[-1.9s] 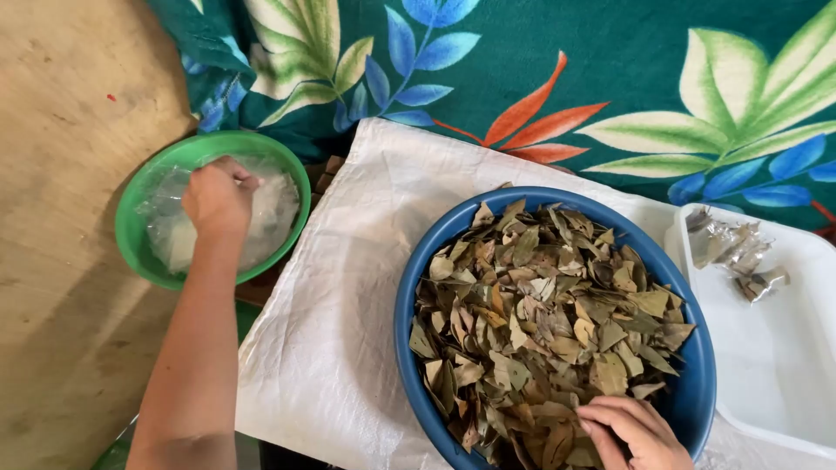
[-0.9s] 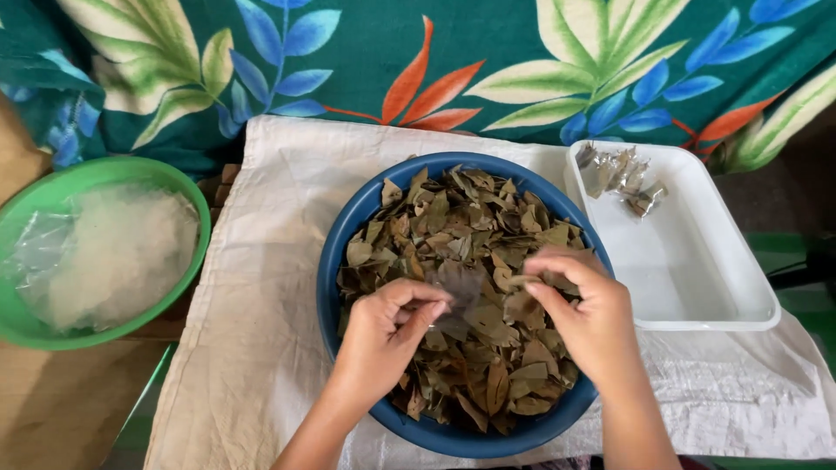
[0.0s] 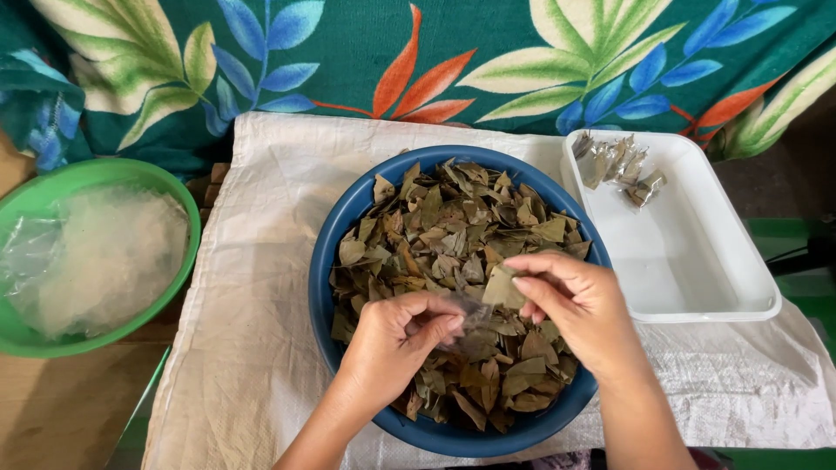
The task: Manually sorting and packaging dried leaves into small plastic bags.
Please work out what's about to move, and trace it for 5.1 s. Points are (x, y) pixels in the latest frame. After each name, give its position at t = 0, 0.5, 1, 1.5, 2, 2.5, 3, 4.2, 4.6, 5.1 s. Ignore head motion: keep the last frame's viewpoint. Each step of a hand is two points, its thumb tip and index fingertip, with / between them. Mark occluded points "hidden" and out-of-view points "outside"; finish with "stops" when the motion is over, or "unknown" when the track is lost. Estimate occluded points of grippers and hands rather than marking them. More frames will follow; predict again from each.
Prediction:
small clear plastic bag: (468, 326) (466, 329) (473, 328) (461, 285) (453, 288) (455, 285) (437, 307) (469, 347) (439, 319) (427, 310)
broad pale green dried leaf: (503, 289) (511, 284) (500, 315) (496, 289) (504, 272) (466, 287) (440, 304) hidden (439, 320) (426, 311)
left hand: (459, 324)/(465, 317) (465, 333)/(459, 329) (459, 311)/(456, 312) (453, 291)/(449, 288) (448, 286)/(444, 290) (470, 301)/(468, 284) (451, 301)/(457, 296) (472, 346)/(470, 338) (429, 312)/(433, 302) (410, 302)/(414, 292)
right hand: (522, 290)/(506, 266) (525, 280)/(528, 265) (510, 304)/(506, 296) (514, 284)/(526, 282) (524, 274)/(541, 274) (475, 294)/(485, 292) (469, 302)/(479, 273) (473, 342)/(470, 337) (494, 264)/(480, 250) (464, 214)/(415, 203)

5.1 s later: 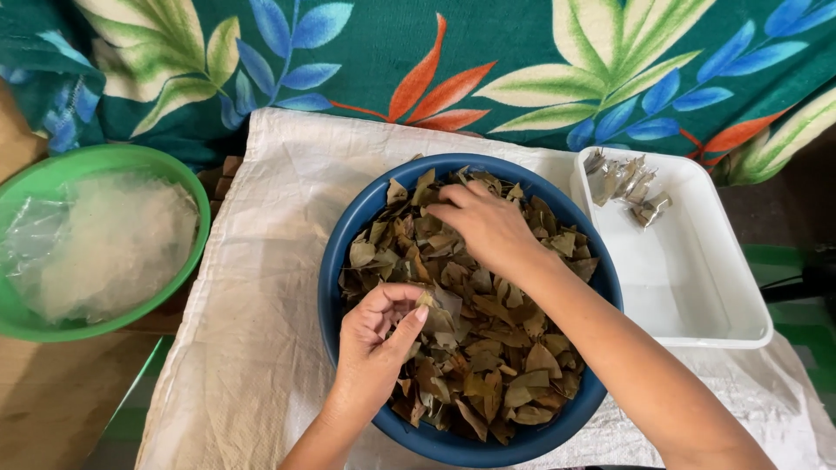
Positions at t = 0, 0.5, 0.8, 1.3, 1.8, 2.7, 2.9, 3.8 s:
small clear plastic bag: (440, 316) (449, 322) (455, 326) (467, 328) (469, 340) (462, 326) (461, 328) (463, 314)
broad pale green dried leaf: (439, 317) (445, 328) (454, 331) hidden hidden hidden hidden hidden
small olive dried leaf: hidden (489, 236) (479, 258) (489, 272) (481, 311) (488, 303) (474, 313) hidden
left hand: (424, 307)/(428, 297) (437, 309)/(441, 300) (448, 314)/(454, 307) (466, 317)/(470, 312) (465, 316)/(470, 312) (460, 316)/(444, 316) (464, 320)/(450, 317) (461, 320)/(465, 306)
right hand: (477, 223)/(429, 209) (493, 236)/(477, 224) (498, 265)/(506, 263) (489, 296)/(505, 291) (471, 318)/(488, 313) (492, 298)/(508, 297) (485, 309)/(501, 307) (489, 306)/(499, 300)

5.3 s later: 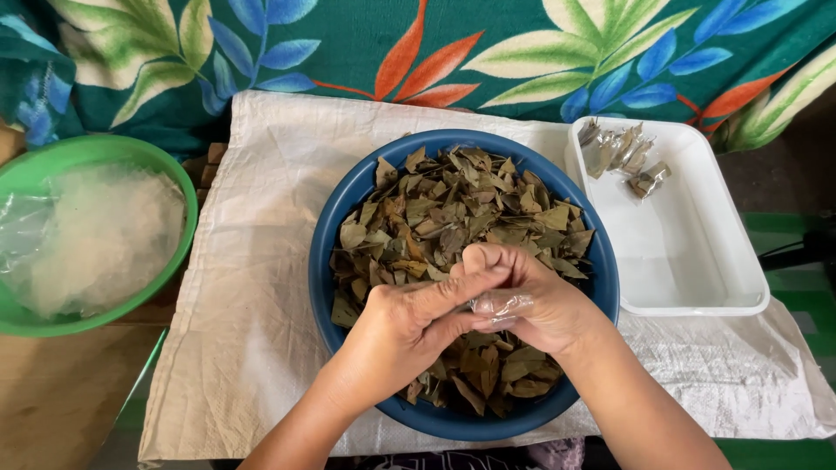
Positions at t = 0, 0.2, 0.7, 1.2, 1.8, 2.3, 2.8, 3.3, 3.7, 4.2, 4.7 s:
small clear plastic bag: (498, 308) (492, 318) (409, 292) (440, 303) (432, 298) (437, 303) (439, 301) (449, 306) (457, 315) (431, 319) (342, 275)
triangular pale dried leaf: hidden hidden hidden (484, 278) (495, 279) (493, 287) (486, 290) (476, 301) (475, 311) hidden hidden
left hand: (481, 327)/(495, 270) (479, 321)/(502, 295) (405, 301)/(395, 250) (435, 301)/(448, 283) (425, 297)/(435, 267) (425, 299)/(436, 266) (428, 300)/(438, 263) (438, 310)/(447, 274) (452, 320)/(466, 288) (429, 321)/(438, 301) (338, 283)/(343, 266)
right hand: (472, 305)/(504, 291) (490, 308)/(500, 297) (451, 310)/(446, 308) (489, 274)/(488, 251) (512, 281)/(511, 261) (514, 290)/(514, 277) (501, 290)/(503, 281) (493, 307)/(490, 302) (489, 310)/(497, 299) (518, 282)/(506, 274) (464, 260)/(440, 233)

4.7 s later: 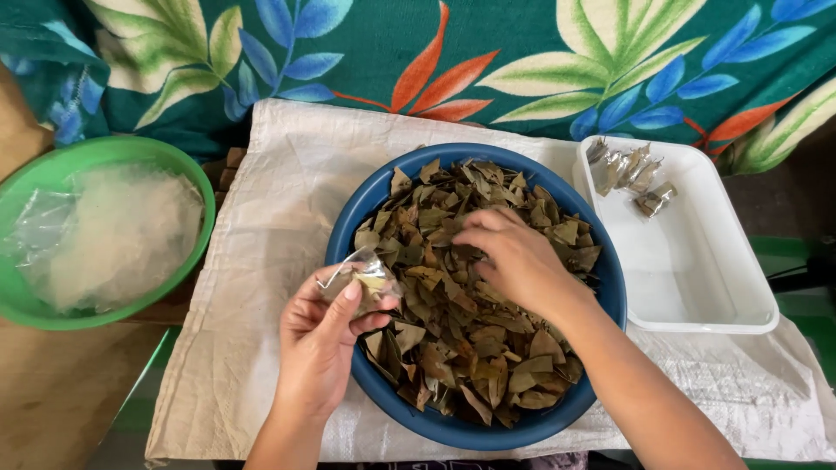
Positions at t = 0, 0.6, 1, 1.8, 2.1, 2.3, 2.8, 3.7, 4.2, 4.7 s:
small clear plastic bag: (361, 281) (436, 296) (455, 310) (454, 307) (455, 309) (454, 308) (463, 312) (476, 320) (467, 323) (419, 299)
yellow-green dried leaf: hidden (510, 262) (502, 289) (501, 305) (516, 292) (515, 296) (500, 303) (494, 311) hidden hidden
left hand: (356, 288)/(362, 272) (428, 303)/(440, 273) (451, 317)/(462, 285) (449, 315)/(459, 283) (447, 314)/(464, 299) (447, 316)/(465, 304) (453, 323)/(469, 301) (462, 331)/(486, 309) (474, 329)/(496, 321) (415, 310)/(424, 291)
right hand: (475, 271)/(453, 244) (526, 265)/(532, 255) (521, 289)/(534, 288) (517, 310)/(518, 302) (532, 296)/(542, 280) (534, 300)/(543, 283) (512, 313)/(514, 297) (518, 317)/(510, 309) (490, 312)/(490, 302) (477, 338)/(467, 324)

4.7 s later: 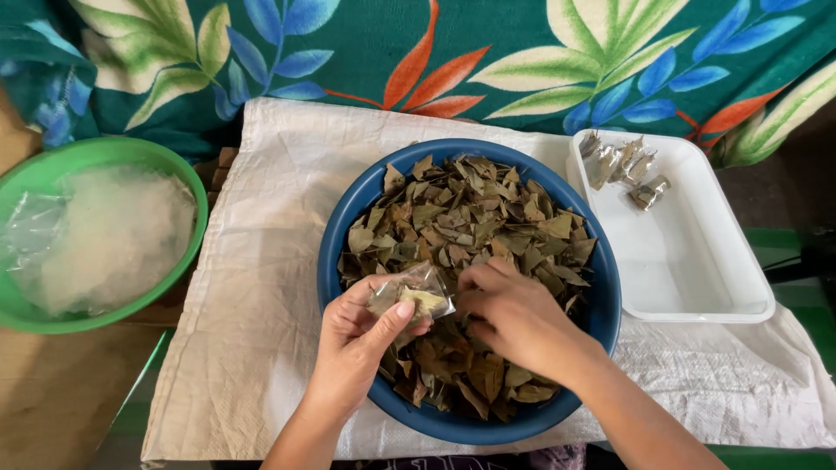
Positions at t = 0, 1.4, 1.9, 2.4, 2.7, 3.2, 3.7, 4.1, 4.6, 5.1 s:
small clear plastic bag: (414, 294) (445, 312) (442, 303) (428, 299) (434, 298) (438, 306) (461, 327) (460, 328) (469, 324) (467, 315)
thin dried leaf piece: hidden (537, 283) (487, 284) hidden hidden hidden hidden hidden hidden hidden
light green cut dried leaf: hidden hidden hidden hidden hidden (523, 273) (508, 295) (478, 295) (526, 280) (530, 308)
left hand: (410, 305)/(418, 285) (444, 315)/(458, 311) (440, 308)/(455, 282) (424, 303)/(438, 291) (426, 304)/(442, 297) (427, 306)/(449, 300) (453, 322)/(474, 316) (454, 325)/(477, 307) (455, 321)/(470, 288) (460, 322)/(456, 281)
right hand: (473, 333)/(463, 318) (526, 293)/(520, 284) (503, 302)/(489, 291) (465, 302)/(451, 290) (478, 289)/(465, 281) (497, 285)/(503, 277) (505, 295)/(507, 250) (483, 305)/(480, 289) (539, 289)/(548, 271) (543, 315)/(552, 309)

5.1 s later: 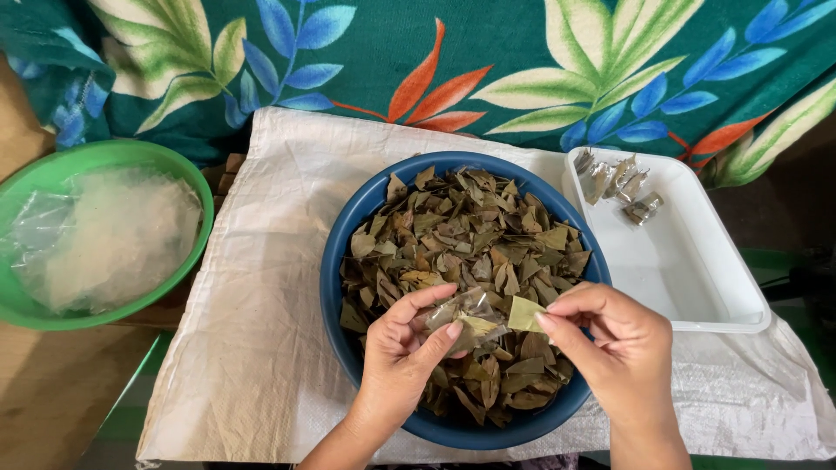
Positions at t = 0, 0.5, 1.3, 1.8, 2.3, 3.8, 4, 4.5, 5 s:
small clear plastic bag: (465, 321) (466, 322) (451, 324) (453, 329) (457, 326) (414, 302) (429, 304) (463, 324) (461, 321)
light green cut dried leaf: (526, 315) (511, 311) (489, 330) (486, 335) (481, 334) (417, 289) (433, 293) (471, 319) (469, 319)
small brownish dried leaf: hidden hidden hidden hidden hidden hidden (484, 294) (506, 300) (492, 305)
left hand: (458, 328)/(455, 288) (464, 330)/(459, 290) (449, 322)/(450, 291) (450, 332)/(453, 300) (447, 325)/(451, 288) (404, 304)/(406, 269) (420, 309)/(425, 271) (449, 326)/(456, 299) (443, 325)/(447, 306)
right hand: (539, 322)/(547, 315) (525, 316)/(530, 308) (510, 336)/(509, 328) (508, 333)/(502, 328) (503, 330)/(513, 326) (461, 319)/(469, 327) (495, 298)/(482, 289) (521, 302)/(521, 293) (508, 311)/(507, 302)

